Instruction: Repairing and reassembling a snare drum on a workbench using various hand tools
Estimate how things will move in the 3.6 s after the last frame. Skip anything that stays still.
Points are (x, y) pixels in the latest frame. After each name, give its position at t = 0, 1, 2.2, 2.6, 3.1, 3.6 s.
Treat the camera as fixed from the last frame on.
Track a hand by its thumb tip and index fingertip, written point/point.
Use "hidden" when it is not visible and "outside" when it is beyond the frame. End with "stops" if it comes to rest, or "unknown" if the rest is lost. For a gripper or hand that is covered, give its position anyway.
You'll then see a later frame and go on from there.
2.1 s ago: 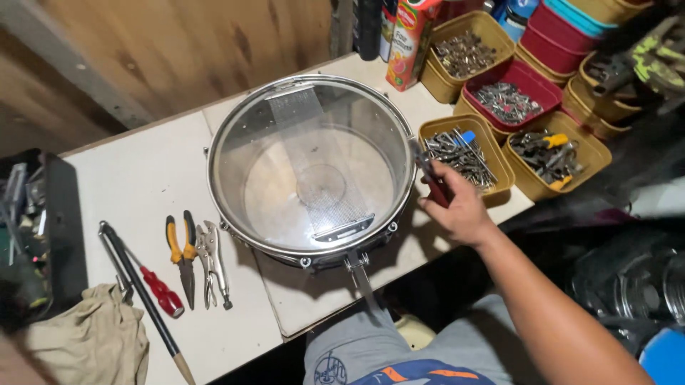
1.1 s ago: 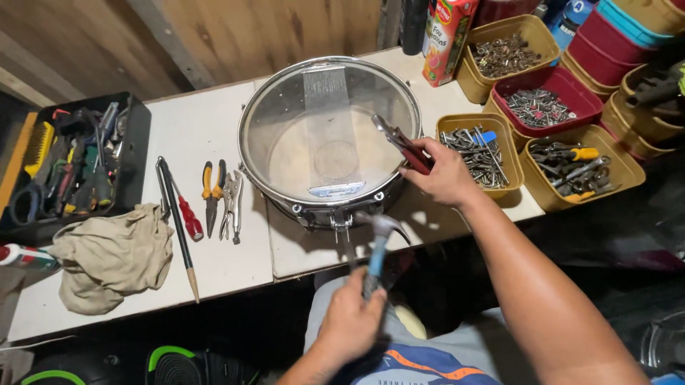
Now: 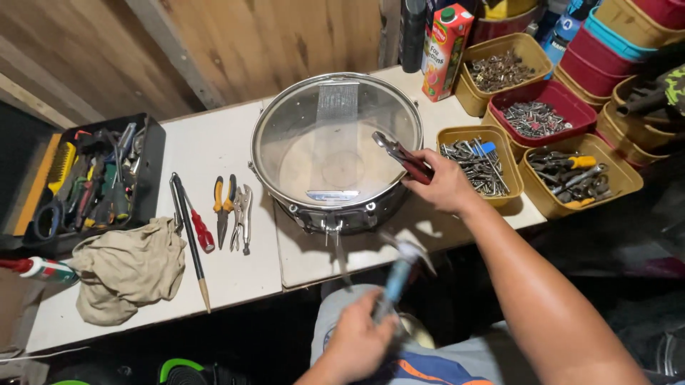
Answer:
red-handled pliers: (404, 157) (399, 160) (304, 275) (199, 257) (124, 170) (117, 170)
blue-handled claw hammer: (396, 280) (370, 304) hidden hidden hidden hidden
left hand: (392, 316)/(387, 295) (354, 338)/(356, 305) (279, 281)/(292, 270) (208, 251)/(227, 259) (136, 188)/(124, 189) (196, 168)/(179, 155)
right hand: (405, 182)/(408, 159) (402, 185)/(405, 160) (306, 304)/(311, 277) (305, 262)/(304, 236) (376, 179)/(420, 160) (442, 213)/(451, 212)

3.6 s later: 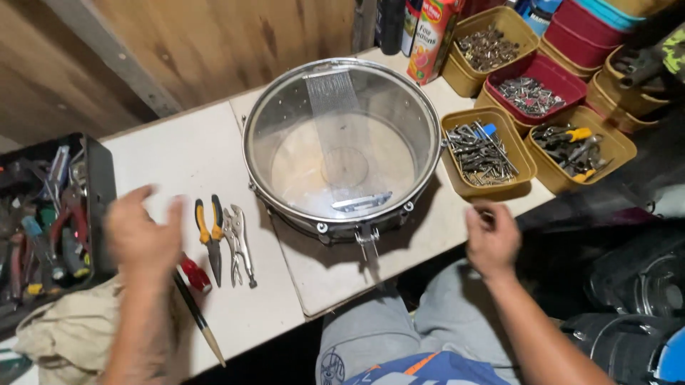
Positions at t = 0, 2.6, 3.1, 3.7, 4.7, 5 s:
chrome snare drum: (342, 150) (347, 160) (353, 179) (354, 187) (345, 194) (347, 192)
left hand: (179, 202)/(153, 188) (317, 235)/(285, 202) (341, 269)/(314, 243) (342, 284)/(312, 257) (411, 306)/(390, 273) (447, 332)/(434, 284)

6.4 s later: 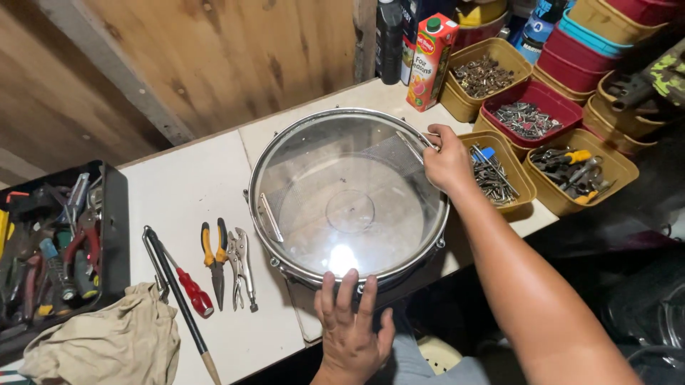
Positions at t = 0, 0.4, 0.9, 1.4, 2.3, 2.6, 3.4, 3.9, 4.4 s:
chrome snare drum: (349, 200) (350, 200) (352, 201) (355, 201) (358, 201) (362, 197) (370, 195) stops
left hand: (389, 311)/(372, 280) (380, 303)/(372, 281) (382, 305)/(376, 280) (379, 305)/(376, 281) (266, 235)/(271, 218) (245, 235)/(252, 214) (254, 252)/(265, 233) (246, 240)/(255, 226) (221, 249)/(235, 233)

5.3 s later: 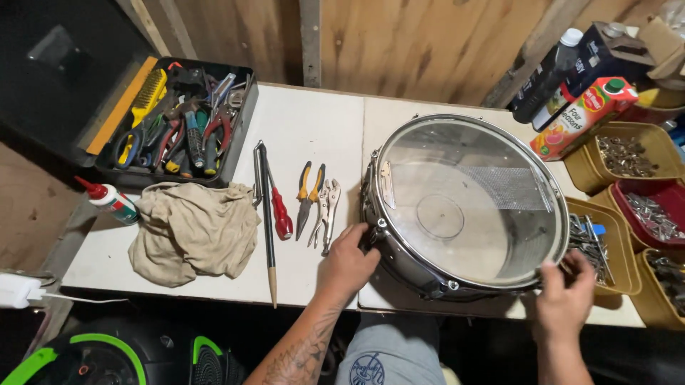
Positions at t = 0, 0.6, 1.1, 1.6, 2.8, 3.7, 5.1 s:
chrome snare drum: (464, 207) (460, 211) (477, 213) (489, 213) (444, 248) (454, 230) (429, 176)
left hand: (374, 249)/(368, 226) (378, 262)/(372, 240) (478, 288)/(468, 259) (529, 289)/(512, 258) (369, 345)/(362, 345) (376, 312)/(370, 311) (365, 160)/(361, 126)
right hand: (550, 262)/(572, 252) (541, 258)/(551, 234) (588, 258)/(564, 237) (604, 254)/(580, 252) (540, 295)/(552, 262) (543, 279)/(552, 248) (443, 360)/(446, 334)

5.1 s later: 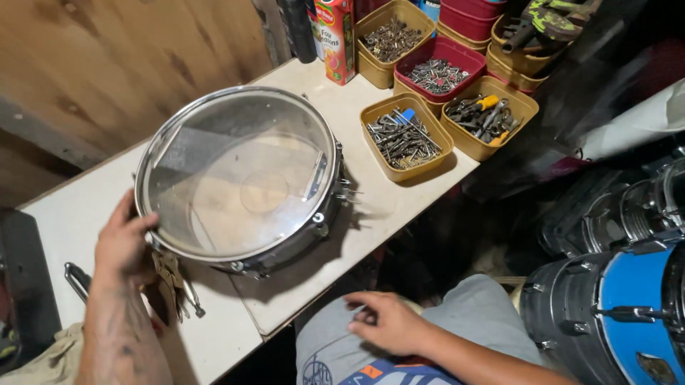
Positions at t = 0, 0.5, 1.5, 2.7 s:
chrome snare drum: (240, 182) (232, 182) (231, 181) (286, 215)
left hand: (155, 219)/(129, 189) (199, 189)/(171, 169) (207, 191)/(182, 181) (252, 149)/(227, 150)
right hand: (351, 327)/(345, 301) (371, 257)/(369, 244) (356, 225)/(356, 208) (340, 287)/(345, 293)

